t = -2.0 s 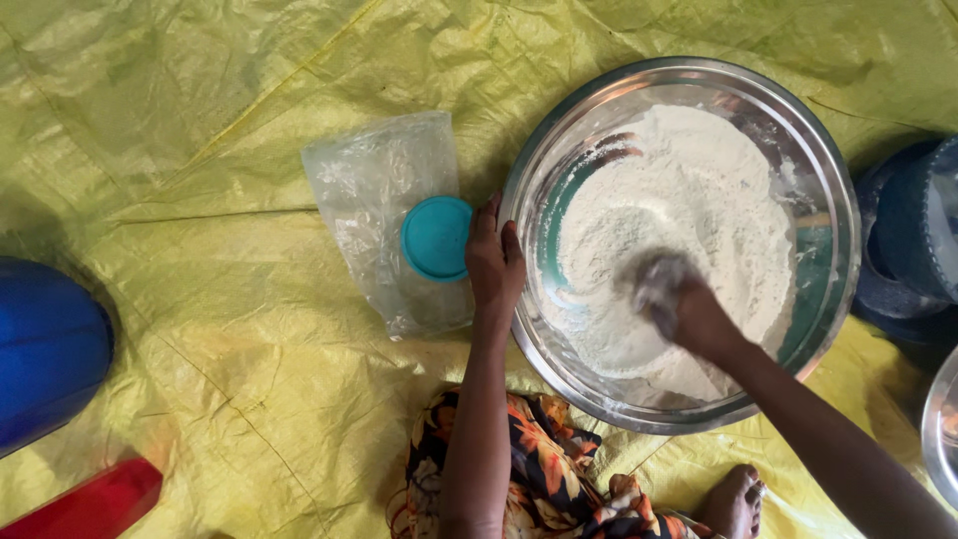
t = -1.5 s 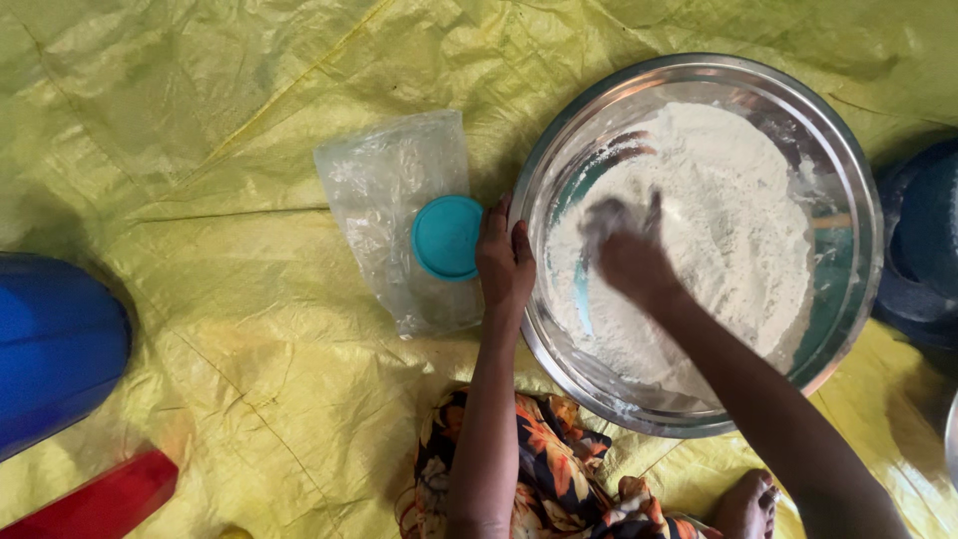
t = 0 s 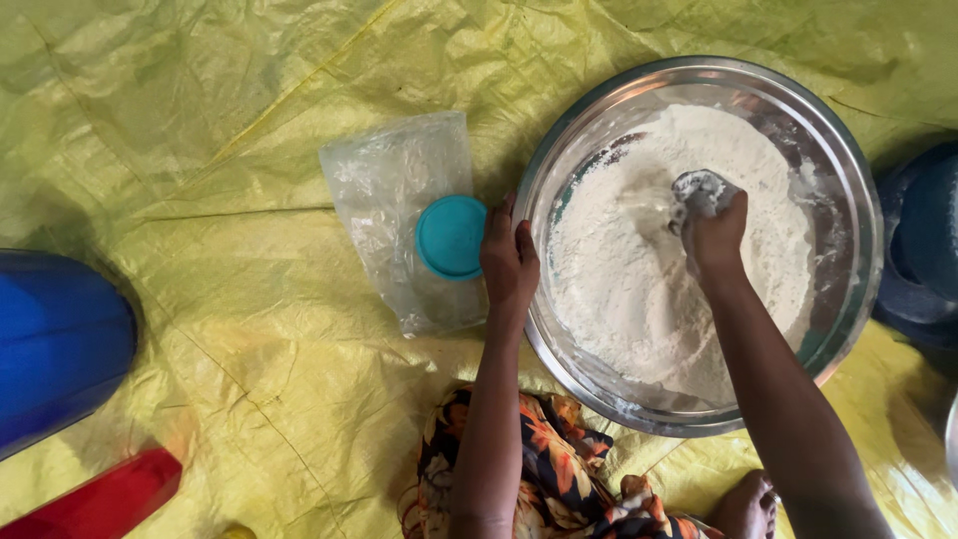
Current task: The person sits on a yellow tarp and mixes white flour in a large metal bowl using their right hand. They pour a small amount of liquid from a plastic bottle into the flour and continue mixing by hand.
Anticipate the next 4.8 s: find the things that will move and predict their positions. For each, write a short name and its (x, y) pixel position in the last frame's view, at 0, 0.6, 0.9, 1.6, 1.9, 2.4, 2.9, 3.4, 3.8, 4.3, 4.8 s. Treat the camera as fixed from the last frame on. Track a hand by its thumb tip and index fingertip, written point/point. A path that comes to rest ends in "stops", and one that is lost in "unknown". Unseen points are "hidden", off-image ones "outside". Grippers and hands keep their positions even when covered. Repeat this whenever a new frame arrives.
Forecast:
right hand: (693, 195)/(708, 183) (546, 258)/(551, 239) (607, 353)/(595, 336) (713, 205)/(697, 229) (702, 207)/(695, 200) (572, 274)/(578, 244) (621, 284)/(617, 233) (627, 260)/(631, 223) (647, 243)/(670, 226) (586, 180)/(597, 163) (602, 320)/(588, 299)

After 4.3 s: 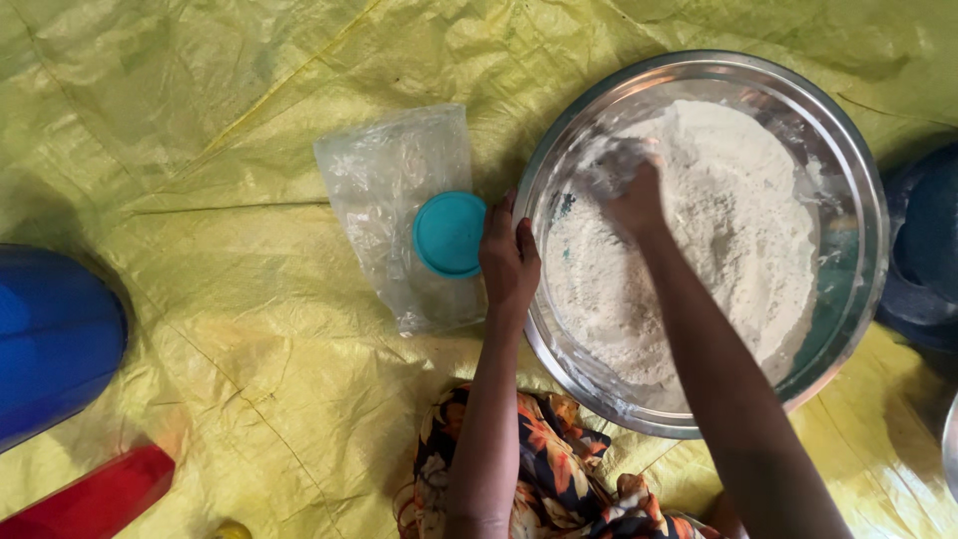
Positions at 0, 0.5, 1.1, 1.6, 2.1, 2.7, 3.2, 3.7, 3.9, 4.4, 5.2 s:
right hand: (587, 179)/(599, 161) (602, 322)/(589, 301) (703, 215)/(684, 237) (612, 280)/(604, 263) (617, 219)/(638, 183) (614, 296)/(606, 258) (648, 228)/(662, 226) (580, 194)/(604, 148) (550, 266)/(550, 232) (646, 339)/(624, 335) (662, 215)/(676, 208)

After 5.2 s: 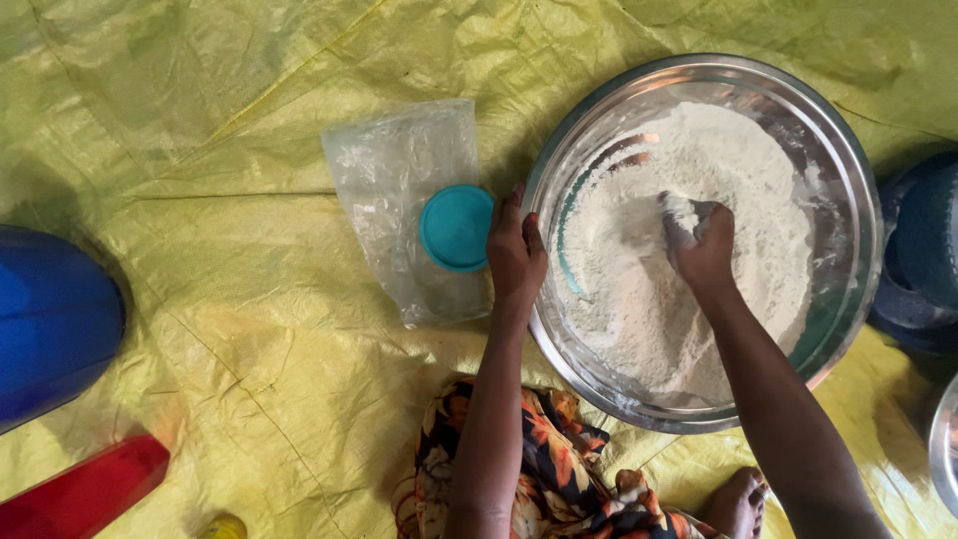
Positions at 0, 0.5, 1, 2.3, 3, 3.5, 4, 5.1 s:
right hand: (662, 216)/(676, 210) (576, 226)/(584, 190) (622, 354)/(597, 336) (578, 285)/(571, 259) (580, 290)/(589, 243) (645, 217)/(647, 204) (668, 206)/(671, 199) (658, 337)/(631, 306)

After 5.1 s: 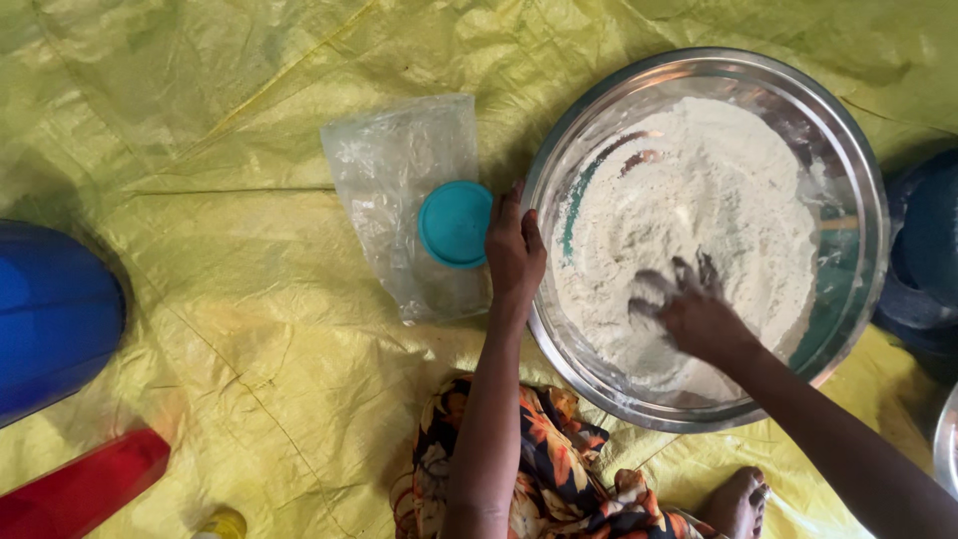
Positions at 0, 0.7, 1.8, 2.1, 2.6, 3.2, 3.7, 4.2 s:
right hand: (655, 333)/(628, 301) (671, 212)/(683, 201) (608, 342)/(588, 318) (628, 270)/(627, 236) (692, 239)/(684, 247) (585, 191)/(596, 164) (613, 351)/(601, 332) (714, 220)/(705, 224)

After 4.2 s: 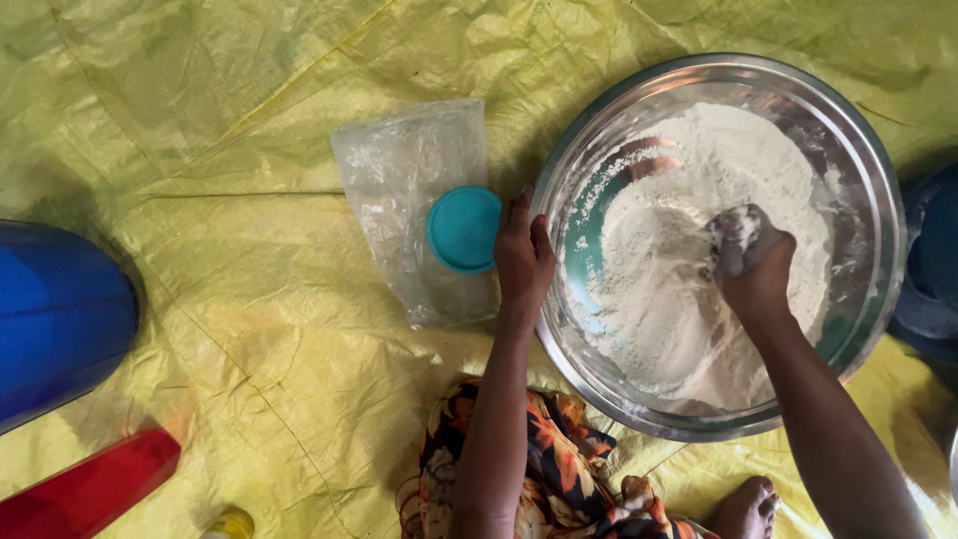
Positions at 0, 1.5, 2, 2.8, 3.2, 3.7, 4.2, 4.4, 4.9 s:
white flour: (708, 253) (692, 251) (690, 255) (696, 268) (703, 266) (703, 268) (701, 269) (684, 263) (691, 260)
right hand: (725, 229)/(716, 233) (657, 278)/(659, 242) (756, 206)/(768, 202) (583, 183)/(612, 170) (606, 317)/(600, 286) (752, 244)/(743, 252) (755, 240)/(754, 218) (776, 237)/(790, 215) (660, 141)/(668, 130)

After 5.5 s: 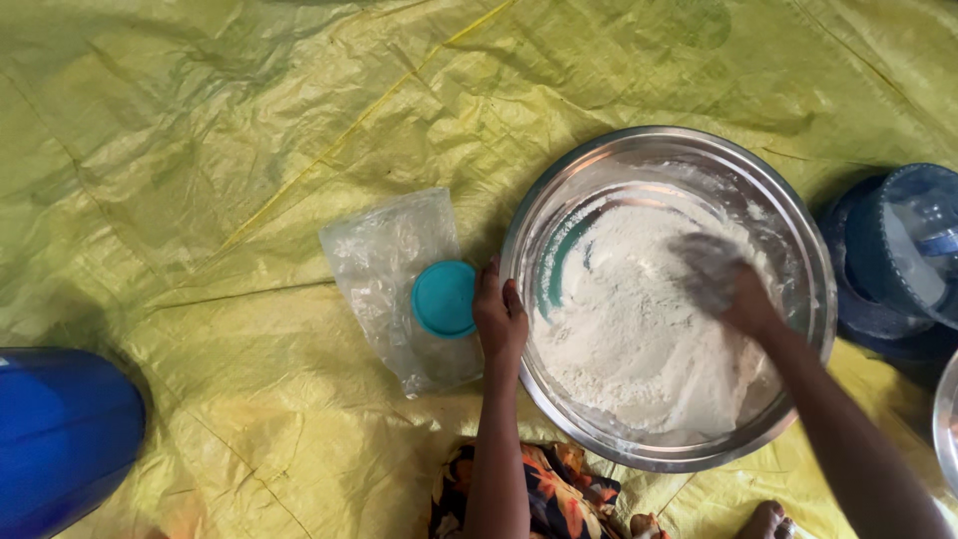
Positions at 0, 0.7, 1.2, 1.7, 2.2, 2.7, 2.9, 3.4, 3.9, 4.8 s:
right hand: (680, 285)/(680, 252) (594, 245)/(579, 236) (606, 355)/(602, 337) (674, 277)/(671, 259) (717, 269)/(722, 258) (566, 268)/(577, 252) (562, 329)/(559, 308) (685, 267)/(679, 259) (701, 258)/(694, 277) (552, 312)/(564, 294)

